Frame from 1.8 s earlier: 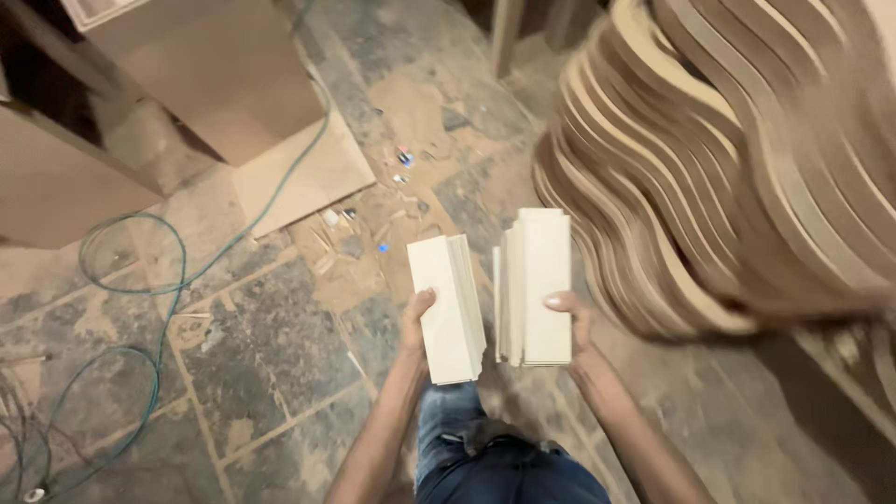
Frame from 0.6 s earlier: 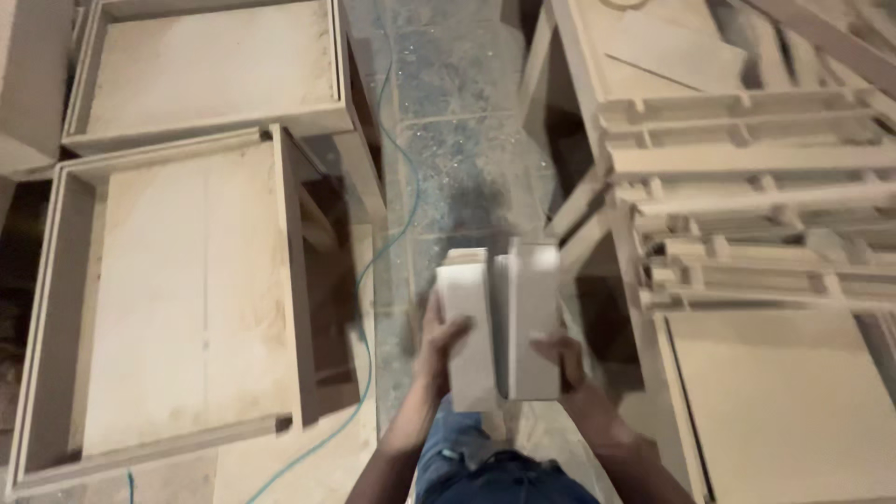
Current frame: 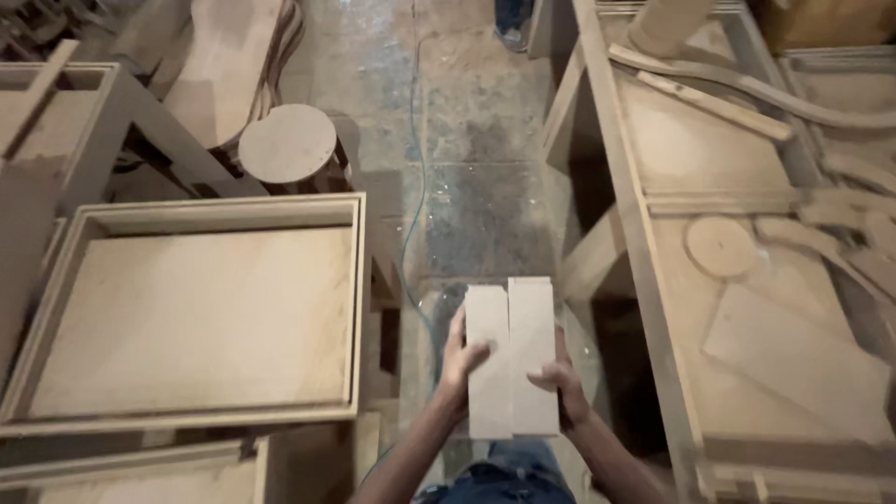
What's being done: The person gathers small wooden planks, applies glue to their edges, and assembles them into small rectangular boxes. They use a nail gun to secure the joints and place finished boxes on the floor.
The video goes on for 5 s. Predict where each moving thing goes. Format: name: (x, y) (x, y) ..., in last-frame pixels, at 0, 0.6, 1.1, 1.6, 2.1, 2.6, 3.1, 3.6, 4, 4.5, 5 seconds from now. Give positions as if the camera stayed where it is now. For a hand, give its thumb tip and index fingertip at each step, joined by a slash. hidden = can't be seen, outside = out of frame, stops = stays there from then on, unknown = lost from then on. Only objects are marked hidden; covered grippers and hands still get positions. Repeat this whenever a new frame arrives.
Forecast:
stack of pale wooden planks: (511, 358) (412, 77) outside outside outside outside outside outside outside outside outside
left hand: (487, 346)/(468, 303) (385, 81)/(386, 86) outside outside outside outside outside outside outside outside outside
right hand: (544, 368)/(533, 321) (425, 39)/(416, 35) outside outside outside outside outside outside outside outside outside

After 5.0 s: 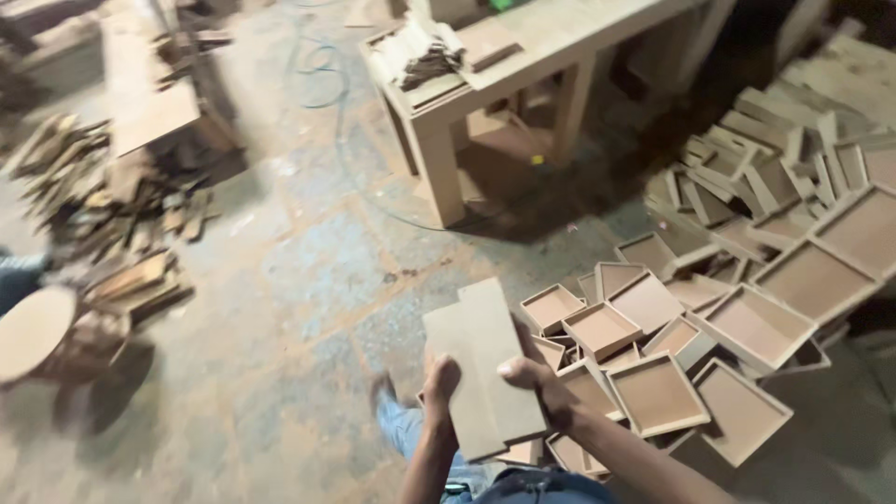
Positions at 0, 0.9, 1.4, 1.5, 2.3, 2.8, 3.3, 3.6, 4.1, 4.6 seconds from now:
stack of pale wooden planks: (483, 371) (560, 154) (655, 45) (667, 31) outside outside outside outside outside outside
wide grooved wooden plank: hidden hidden hidden hidden hidden hidden hidden hidden outside (583, 33)
left hand: (444, 359)/(459, 342) (556, 141)/(565, 139) (640, 39)/(641, 44) (649, 26)/(650, 33) outside (623, 29)/(608, 37) (633, 4)/(614, 10) (629, 14)/(618, 24) (639, 5)/(635, 7) (586, 23)/(584, 28)
right hand: (509, 373)/(496, 315) (584, 197)/(573, 198) (672, 81)/(652, 93) (683, 66)/(663, 78) outside/(663, 9) outside/(650, 4) outside outside outside (608, 5)/(602, 7)

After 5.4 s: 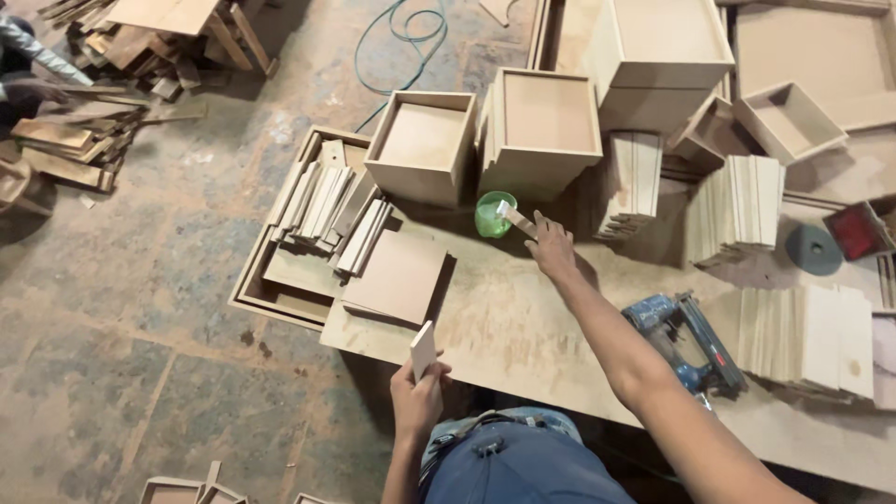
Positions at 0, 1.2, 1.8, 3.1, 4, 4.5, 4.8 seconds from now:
wide grooved wooden plank: (423, 350) (488, 348) (447, 351) (465, 295) (492, 309) (477, 327) (482, 332)
wooden glue spreader stick: (524, 224) (542, 224) (524, 205) (527, 260) (543, 254) (519, 290) (545, 341)
left hand: (436, 365)/(442, 353) (487, 322)/(502, 312) (458, 340)/(443, 329) (474, 316)/(478, 282) (495, 322)/(492, 283) (483, 340)/(477, 301) (487, 343)/(478, 306)
right hand: (526, 243)/(536, 213) (545, 254)/(544, 240) (512, 225)/(518, 227) (545, 296)/(535, 284) (567, 306)/(563, 283) (547, 332)/(540, 308) (570, 367)/(553, 345)

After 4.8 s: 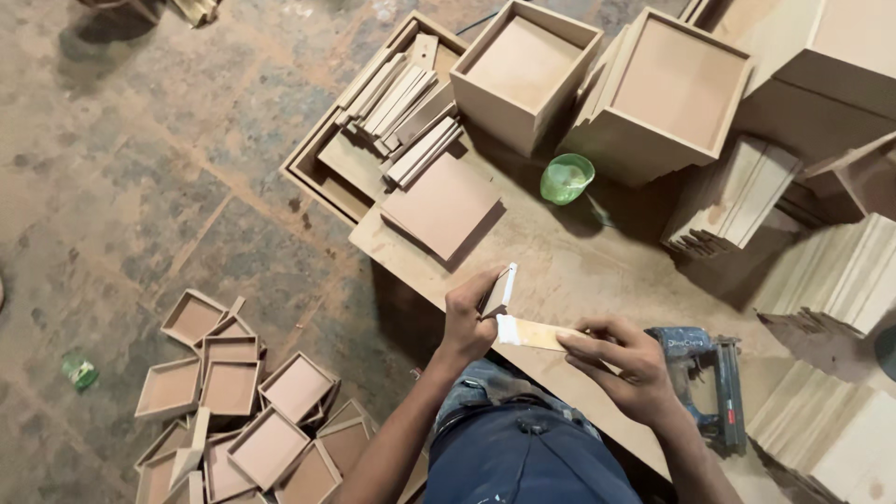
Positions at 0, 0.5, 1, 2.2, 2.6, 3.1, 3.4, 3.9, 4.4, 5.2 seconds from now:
wide grooved wooden plank: (498, 291) (491, 305) (510, 270) (487, 290) (485, 293) (480, 292) (484, 294) (488, 298) (475, 285) (467, 281)
wooden glue spreader stick: (546, 337) (586, 299) (587, 305) (578, 314) (579, 318) (582, 306) (556, 318) (572, 283) (564, 305) (577, 315)
left hand: (499, 303)/(505, 265) (486, 285)/(506, 274) (489, 266)/(498, 255) (474, 287)/(480, 268) (471, 288)/(475, 269) (465, 288)/(466, 267) (469, 289)/(471, 269) (473, 295)/(479, 278) (460, 285)/(461, 263) (454, 280)/(454, 256)
right hand: (569, 359)/(561, 333) (605, 327)/(604, 300) (585, 335)/(593, 300) (593, 346)/(590, 326) (629, 349)/(604, 333) (604, 342)/(599, 315) (569, 350)/(566, 328) (586, 322)/(591, 296) (589, 338)/(582, 312) (602, 352)/(591, 329)

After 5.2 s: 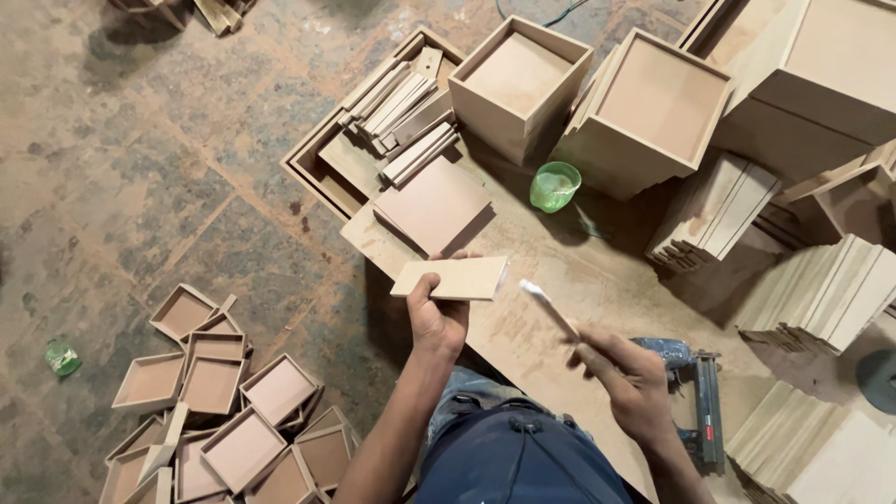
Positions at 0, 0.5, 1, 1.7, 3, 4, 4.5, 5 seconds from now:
wide grooved wooden plank: (451, 279) (468, 290) (556, 270) (532, 316) stops
wooden glue spreader stick: (556, 315) (555, 297) (666, 315) (718, 355) (825, 329) (570, 283) (577, 235) (602, 219)
narrow wooden plank: hidden hidden hidden hidden hidden (435, 137) (426, 179) (438, 226)
left hand: (438, 276)/(441, 254) (452, 288)/(459, 267) (538, 295)/(530, 262) (511, 329)/(529, 304) (455, 333)/(453, 320) (432, 129)/(431, 121) (427, 191)/(412, 188) (437, 251)/(434, 243)
right hand: (578, 353)/(569, 330) (563, 331)/(568, 305) (660, 349)/(681, 329) (698, 383)/(710, 370) (794, 330)/(823, 333) (563, 316)/(562, 305) (576, 249)/(584, 240) (580, 216)/(584, 220)

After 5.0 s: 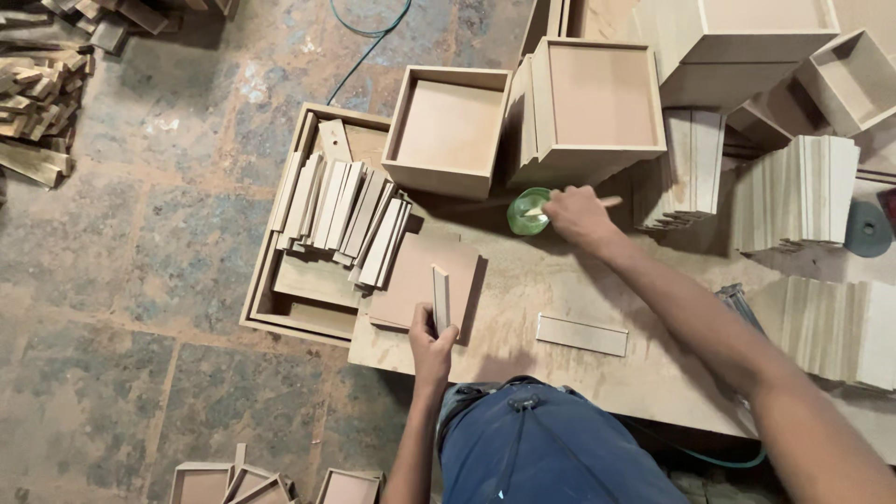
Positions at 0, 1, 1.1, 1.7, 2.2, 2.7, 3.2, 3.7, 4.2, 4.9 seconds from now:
wooden glue spreader stick: (574, 207) (570, 266) (561, 293) (568, 288) (556, 336) (562, 323) (563, 322) (577, 241) (557, 231) (574, 229)
narrow wooden plank: (440, 300) (477, 279) (483, 284) (498, 294) (480, 270) (467, 283) (471, 293) (458, 314) (520, 333) (583, 279)
left hand: (452, 324)/(445, 318) (484, 287)/(477, 290) (485, 293)/(476, 293) (501, 296)/(488, 298) (486, 285)/(485, 286) (451, 264)/(460, 266) (460, 274)/(466, 276) (454, 297)/(460, 297) (516, 356)/(502, 329) (528, 310)/(521, 294)
right hand: (554, 213)/(558, 214) (582, 297)/(580, 281) (577, 324)/(577, 302) (585, 319)/(584, 296) (579, 358)/(572, 333) (568, 357)/(569, 330) (570, 352)/(571, 328) (579, 264)/(588, 240) (576, 256)/(584, 228) (585, 343)/(591, 334)

